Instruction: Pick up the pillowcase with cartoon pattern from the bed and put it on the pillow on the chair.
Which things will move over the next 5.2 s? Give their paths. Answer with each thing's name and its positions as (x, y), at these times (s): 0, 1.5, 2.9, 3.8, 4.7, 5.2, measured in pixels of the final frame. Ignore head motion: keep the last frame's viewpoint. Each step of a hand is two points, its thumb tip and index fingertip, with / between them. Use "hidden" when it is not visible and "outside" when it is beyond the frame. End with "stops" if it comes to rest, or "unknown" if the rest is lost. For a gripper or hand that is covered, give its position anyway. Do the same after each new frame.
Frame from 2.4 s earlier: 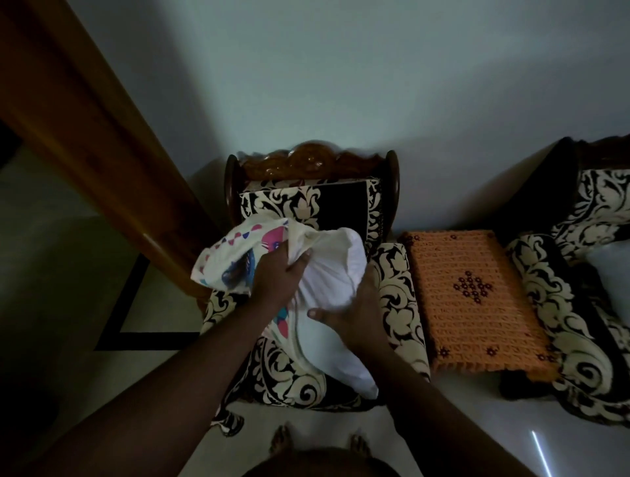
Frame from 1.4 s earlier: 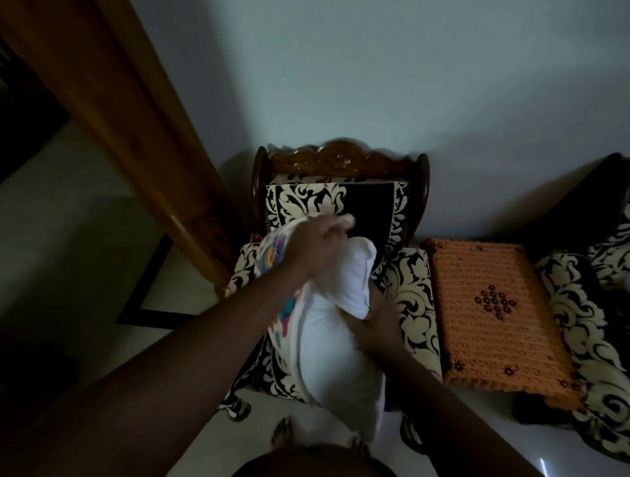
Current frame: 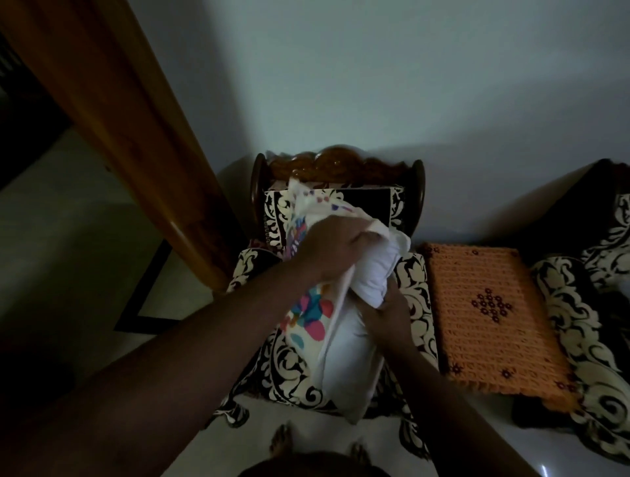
white square pillow: (361, 320) (394, 279) (445, 265) (472, 284) (493, 298) (476, 292)
pillowcase with pink bird and colorful dots: (313, 290) (357, 284) (396, 286) (418, 293) (433, 320) (427, 292)
left hand: (372, 230)/(371, 224) (354, 247)/(349, 260) (401, 231)/(401, 236) (433, 292)/(424, 289) (443, 257)/(431, 265) (444, 241)/(437, 245)
right hand: (363, 291)/(361, 277) (396, 296)/(405, 260) (454, 282)/(439, 254) (482, 307)/(461, 289) (497, 292)/(501, 277) (475, 291)/(491, 274)

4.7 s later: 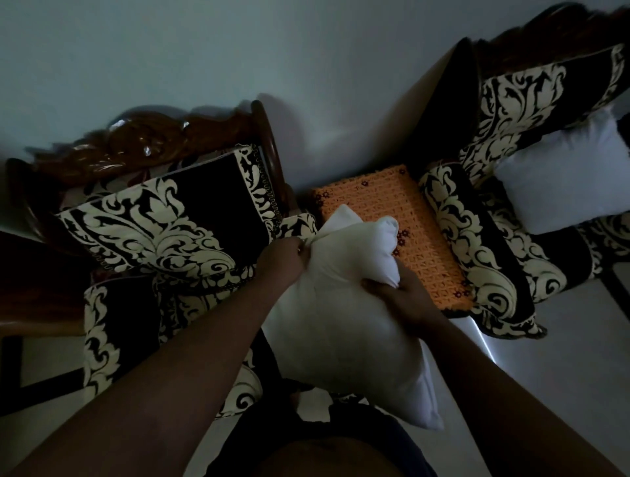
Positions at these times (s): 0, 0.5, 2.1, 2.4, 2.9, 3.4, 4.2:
white square pillow: (364, 290) (349, 282) (256, 273) (244, 232) (263, 195) (279, 200) (266, 198)
pillowcase with pink bird and colorful dots: (315, 325) (296, 302) (231, 318) (245, 291) (273, 264) (279, 260) (275, 256)
left hand: (308, 243)/(301, 252) (299, 229)/(294, 234) (151, 260)/(155, 277) (130, 254)/(135, 267) (159, 230)/(159, 229) (156, 213)/(166, 214) (161, 224)/(158, 205)
right hand: (367, 282)/(369, 258) (344, 287)/(362, 249) (317, 294)/(315, 295) (350, 233)/(351, 249) (386, 203)/(381, 210) (400, 201)/(394, 209) (396, 160)/(384, 171)

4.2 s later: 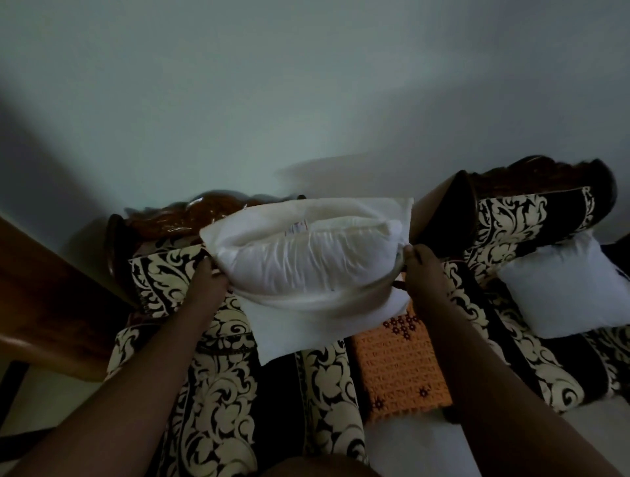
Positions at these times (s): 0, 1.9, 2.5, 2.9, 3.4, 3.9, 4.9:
white square pillow: (310, 264) (340, 270) (321, 282) (322, 291) (331, 282) (339, 283) hidden
pillowcase with pink bird and colorful dots: (310, 310) (329, 311) (311, 311) (311, 319) (332, 317) (346, 311) (347, 319)
left hand: (229, 273)/(228, 259) (339, 230)/(346, 227) (263, 238)/(258, 239) (269, 253)/(257, 225) (279, 261)/(294, 253) (292, 281)/(290, 285) (301, 278)/(294, 284)
right hand: (409, 248)/(400, 255) (342, 284)/(362, 258) (344, 322)/(350, 291) (336, 347)/(337, 326) (372, 327)/(388, 343) (392, 306)/(406, 319) (409, 305)/(413, 317)

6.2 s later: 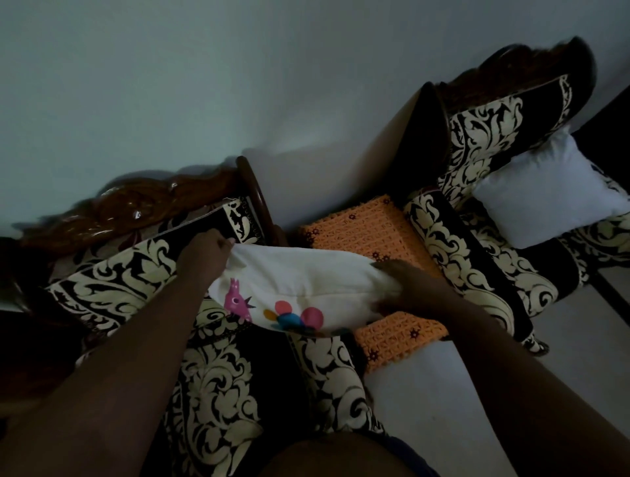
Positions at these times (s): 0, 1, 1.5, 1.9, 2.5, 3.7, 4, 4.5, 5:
pillowcase with pink bird and colorful dots: (300, 290) (295, 252) (248, 276) (222, 325) (232, 343) (229, 317) (224, 310) (209, 309) (194, 312)
left hand: (231, 236)/(221, 247) (189, 231)/(187, 233) (76, 322)/(79, 317) outside (37, 406)/(42, 403) (78, 316)/(81, 314) (85, 329)/(73, 322) (42, 436)/(64, 401) outside
right hand: (375, 305)/(375, 268) (398, 200)/(400, 209) (328, 223)/(337, 229) (249, 300)/(261, 307) (239, 318)/(247, 321) (232, 254)/(238, 252) (212, 281)/(224, 265) (177, 371)/(188, 353) outside/(153, 442)

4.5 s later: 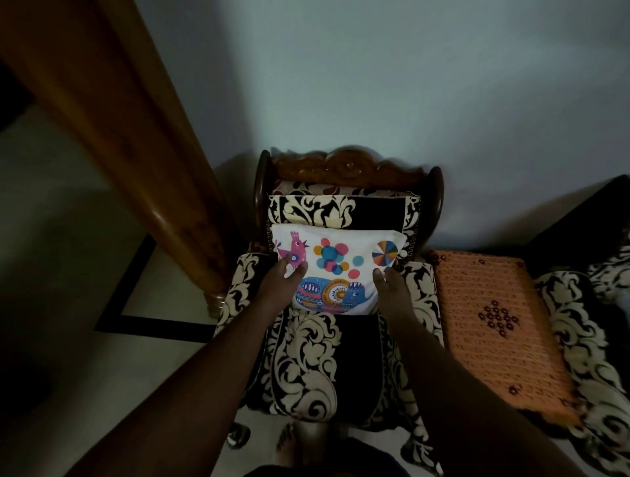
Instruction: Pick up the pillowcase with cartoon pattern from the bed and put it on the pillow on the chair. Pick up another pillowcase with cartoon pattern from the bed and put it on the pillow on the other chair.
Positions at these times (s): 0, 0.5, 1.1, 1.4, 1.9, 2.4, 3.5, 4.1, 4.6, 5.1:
left hand: (307, 261)/(295, 257) (284, 343)/(260, 329) outside unknown
right hand: (374, 276)/(376, 272) (360, 313)/(359, 306) outside outside unknown

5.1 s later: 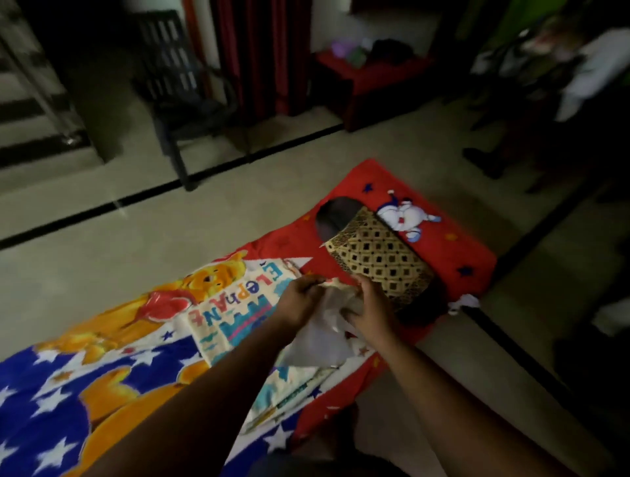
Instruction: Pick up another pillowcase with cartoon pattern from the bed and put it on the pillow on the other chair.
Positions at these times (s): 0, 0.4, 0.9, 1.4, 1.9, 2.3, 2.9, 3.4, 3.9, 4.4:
pillowcase with blue elephant and trees: (320, 329) (482, 401) outside outside hidden hidden hidden hidden hidden hidden
left hand: (321, 290)/(330, 289) (494, 321)/(489, 327) outside outside unknown
right hand: (342, 313)/(350, 284) (558, 391)/(554, 400) outside unknown

